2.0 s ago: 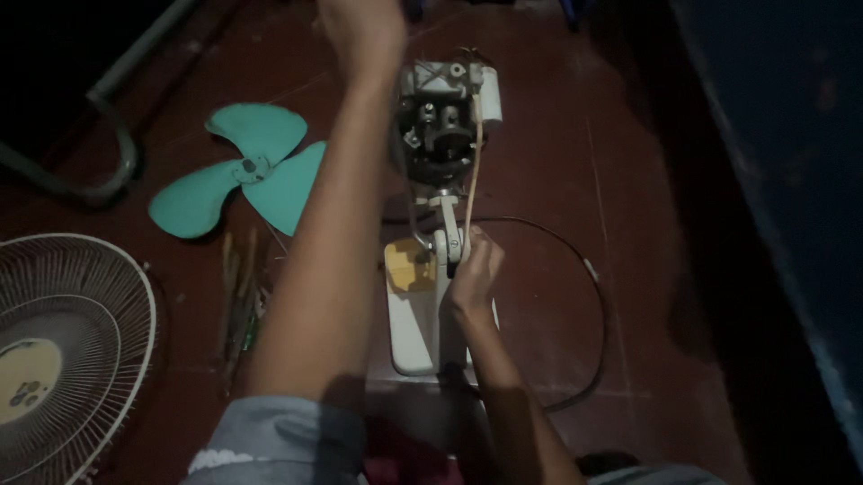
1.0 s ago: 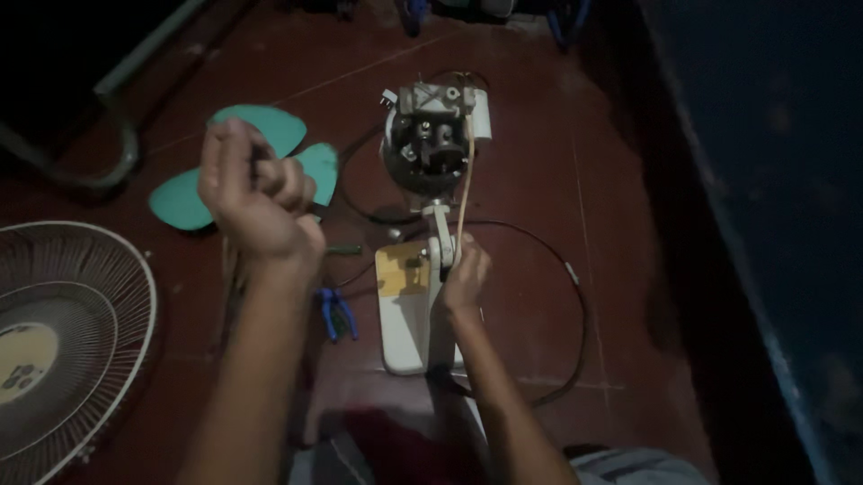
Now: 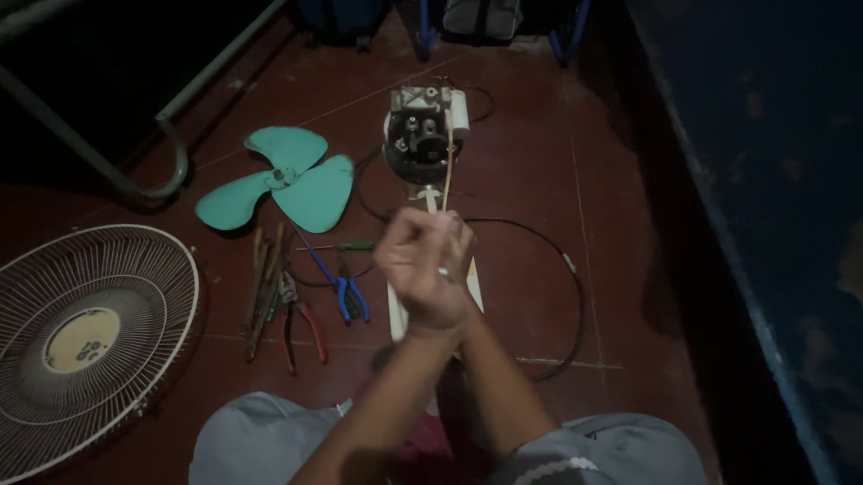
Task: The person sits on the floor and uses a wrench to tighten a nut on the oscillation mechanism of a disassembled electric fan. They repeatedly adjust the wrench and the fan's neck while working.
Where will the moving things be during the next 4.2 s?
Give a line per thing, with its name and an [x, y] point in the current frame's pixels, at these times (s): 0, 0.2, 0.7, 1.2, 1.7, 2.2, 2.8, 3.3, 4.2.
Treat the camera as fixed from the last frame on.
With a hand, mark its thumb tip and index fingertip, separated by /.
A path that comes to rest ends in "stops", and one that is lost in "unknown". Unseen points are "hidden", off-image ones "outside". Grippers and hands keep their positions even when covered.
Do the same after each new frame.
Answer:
metal offset ring wrench: hidden hidden hidden hidden [429, 163] [410, 169] [407, 161] [391, 164] [390, 172]
left hand: [442, 218]/[442, 240] [441, 195]/[432, 215] [438, 177]/[417, 202] [458, 97]/[453, 135] [416, 27]/[411, 44] [401, 23]/[400, 42] [392, 16]/[368, 35] [338, 43]/[360, 81] [360, 55]/[366, 79]
right hand: [445, 223]/[432, 235] [446, 223]/[436, 234] [456, 212]/[442, 226] [463, 207]/[451, 216] [467, 215]/[446, 224] [466, 219]/[450, 237] [464, 223]/[447, 227] [463, 224]/[446, 229] [459, 227]/[439, 239]

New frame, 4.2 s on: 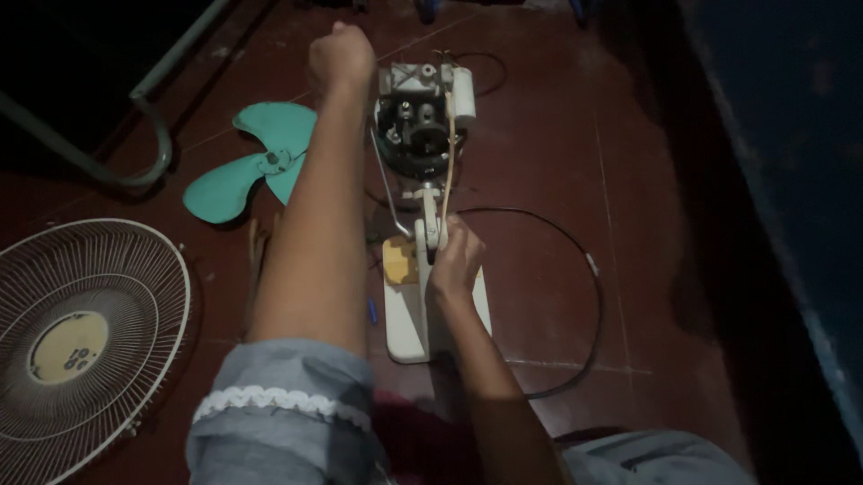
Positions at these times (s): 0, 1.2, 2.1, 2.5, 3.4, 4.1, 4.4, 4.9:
metal offset ring wrench: [380, 159] [372, 148] [373, 144] [370, 151] [323, 153] [321, 163] [340, 147] [379, 146]
left hand: [339, 24]/[349, 52] [337, 28]/[355, 68] [371, 121]/[380, 147] [362, 136]/[370, 156] [332, 162]/[360, 186] [338, 179]/[364, 197] [356, 170]/[376, 193] [396, 163]/[397, 208]
right hand: [456, 222]/[433, 235] [456, 215]/[440, 238] [447, 218]/[444, 214] [452, 215]/[438, 231] [453, 215]/[431, 219] [448, 212]/[433, 232] [446, 215]/[433, 227] [448, 211]/[427, 217]

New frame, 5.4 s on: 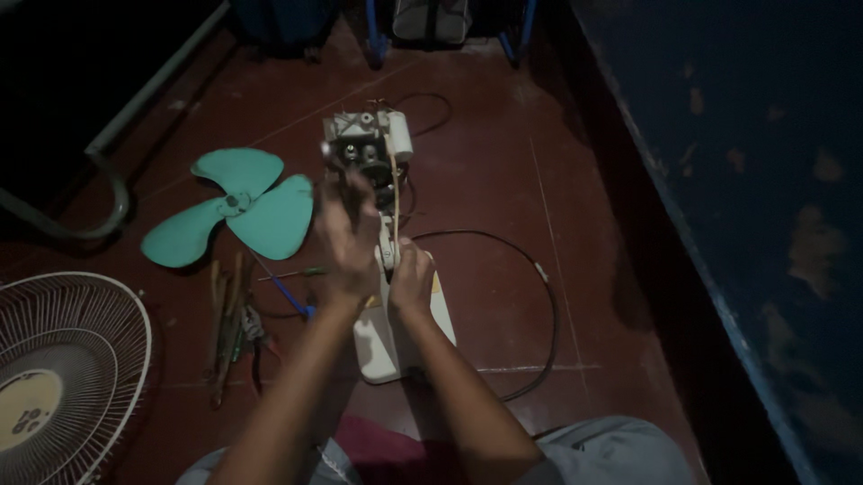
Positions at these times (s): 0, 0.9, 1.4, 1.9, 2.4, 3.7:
metal offset ring wrench: [347, 199] [339, 125] [317, 280] [333, 286] [335, 284] [328, 287]
left hand: [366, 206]/[368, 184] [299, 73]/[330, 113] [291, 244]/[276, 252] [344, 271]/[351, 269] [356, 276]/[359, 288] [371, 229]/[374, 264]

